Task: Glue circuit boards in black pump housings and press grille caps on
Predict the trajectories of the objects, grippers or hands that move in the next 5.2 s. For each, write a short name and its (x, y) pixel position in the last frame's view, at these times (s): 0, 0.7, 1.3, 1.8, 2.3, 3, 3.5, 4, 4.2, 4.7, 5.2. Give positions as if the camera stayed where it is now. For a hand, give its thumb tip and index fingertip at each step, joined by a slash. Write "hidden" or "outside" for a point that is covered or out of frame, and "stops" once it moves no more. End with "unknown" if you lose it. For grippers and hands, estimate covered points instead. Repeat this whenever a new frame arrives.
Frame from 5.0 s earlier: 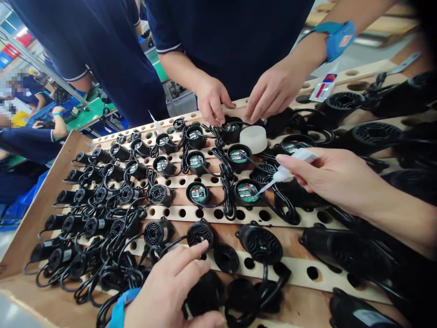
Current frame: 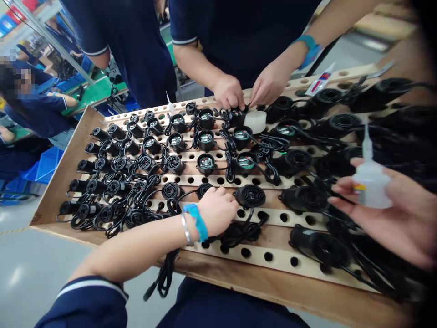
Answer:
small white glue bottle with long nozzle: hidden (412, 202) outside outside (416, 229) outside outside outside outside hidden hidden
round black grille cap: hidden (228, 215) (282, 288) (297, 301) (320, 299) (309, 284) (340, 306) outside (390, 305) (358, 161) (300, 143)
left hand: (231, 216)/(229, 211) (239, 226)/(230, 193) (294, 309)/(254, 249) (315, 327)/(272, 263) (339, 323)/(297, 263) (328, 306)/(287, 252) outside/(318, 271) outside/(429, 284) outside/(373, 267) (280, 174)/(244, 177) (258, 177)/(253, 182)

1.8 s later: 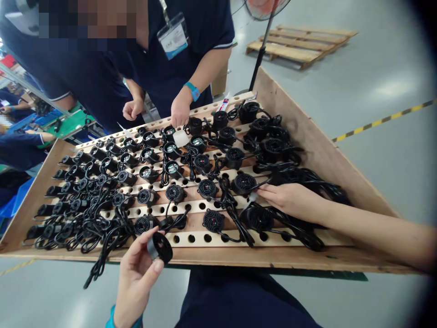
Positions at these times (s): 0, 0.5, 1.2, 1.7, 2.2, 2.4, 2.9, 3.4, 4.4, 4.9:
small white glue bottle with long nozzle: (260, 193) (253, 198) (264, 197) (273, 196) (271, 202) (271, 202) hidden hidden hidden hidden
round black grille cap: (160, 248) (169, 243) (172, 238) (177, 244) (196, 234) (174, 231) (193, 163) (184, 155) (174, 169) (176, 170)
left hand: (159, 257)/(153, 230) (172, 252)/(163, 227) (175, 247)/(167, 223) (180, 254)/(171, 228) (205, 256)/(193, 218) (176, 236)/(181, 217) (181, 176)/(168, 182) (180, 180)/(179, 184) (180, 181)/(184, 186) (180, 182)/(184, 187)

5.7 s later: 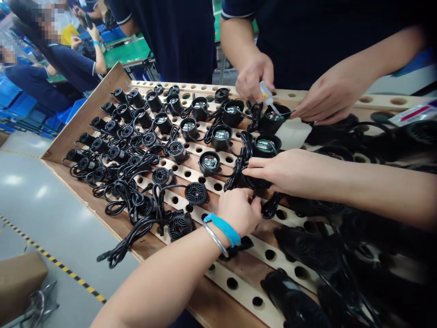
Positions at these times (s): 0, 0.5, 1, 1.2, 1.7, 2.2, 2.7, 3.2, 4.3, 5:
left hand: (258, 199)/(257, 210) (258, 201)/(252, 211) (254, 178)/(253, 183) (256, 178)/(256, 182) (257, 177)/(252, 177) (254, 179)/(255, 182) (256, 193)/(259, 174) (265, 192)/(265, 169) (259, 189)/(263, 168) (259, 188)/(255, 163)
right hand: (273, 178)/(246, 175) (268, 179)/(249, 177) (264, 175)/(257, 180) (263, 174)/(257, 180) (267, 184)/(254, 173) (264, 193)/(265, 188) (269, 190)/(261, 180) (275, 192)/(265, 182) (266, 190)/(264, 188) unknown

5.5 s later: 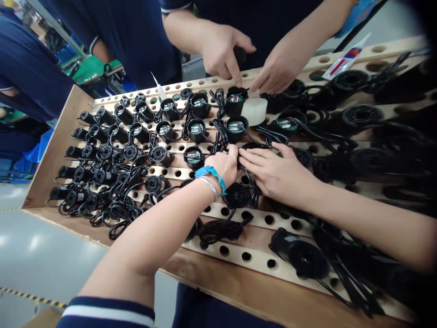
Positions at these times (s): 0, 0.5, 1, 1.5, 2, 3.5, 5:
translucent white plastic cylinder: (254, 111) (254, 111) (254, 111) (254, 111) (250, 107) (259, 141) (234, 142)
left hand: (244, 164)/(230, 147) (218, 178)/(230, 156) (230, 173)/(233, 163) (226, 176)/(229, 165) (223, 177)/(231, 157) (221, 177)/(234, 158) (261, 245)/(251, 205)
right hand: (251, 170)/(238, 160) (250, 171)/(232, 164) (245, 167)/(230, 165) (261, 143)/(248, 139) (247, 115)/(254, 104) (244, 156)/(254, 125) (220, 160)/(226, 134)

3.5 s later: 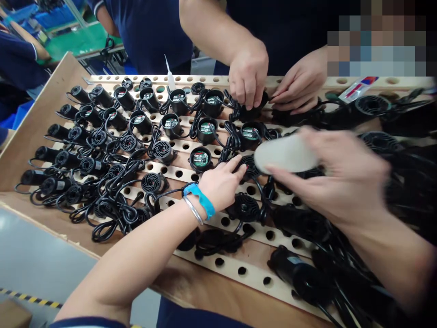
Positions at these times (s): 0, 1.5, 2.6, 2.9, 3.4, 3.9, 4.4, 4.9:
translucent white plastic cylinder: (285, 154) (255, 153) (329, 170) (298, 166) (312, 171) (390, 165) (390, 163) (274, 154)
left hand: (227, 185)/(244, 167) (273, 270)/(265, 224) (260, 224)/(246, 173) (255, 214)/(246, 176) (241, 205)/(244, 174) unknown
right hand: (264, 168)/(283, 136) (237, 169)/(246, 140) (304, 174)/(320, 147) (274, 174)/(285, 143) (288, 178)/(299, 147) (351, 172)/(365, 131) (354, 170)/(371, 126) (254, 162)/(268, 142)

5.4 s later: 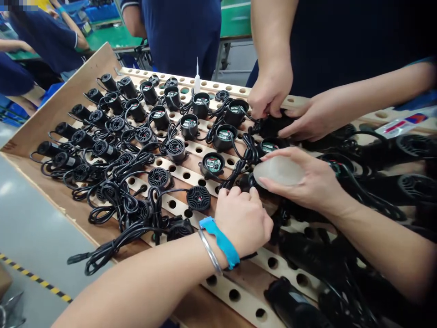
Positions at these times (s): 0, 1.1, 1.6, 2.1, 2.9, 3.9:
translucent white plastic cylinder: (279, 172) (280, 176) hidden hidden (428, 292) (386, 308)
left hand: (265, 211)/(255, 190) (264, 210)/(255, 193) (247, 190)/(261, 176) (252, 191)/(260, 181) (243, 187)/(262, 176) (242, 182)/(261, 175)
right hand: (259, 177)/(264, 159) (264, 178)/(273, 160) unknown

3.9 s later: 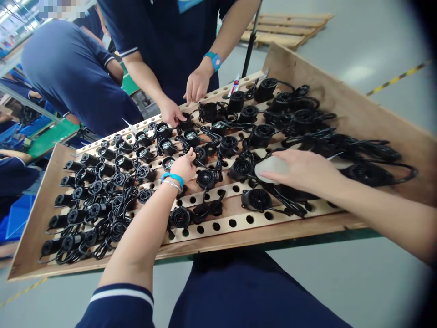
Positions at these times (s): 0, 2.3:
translucent white plastic cylinder: (272, 169) (273, 178)

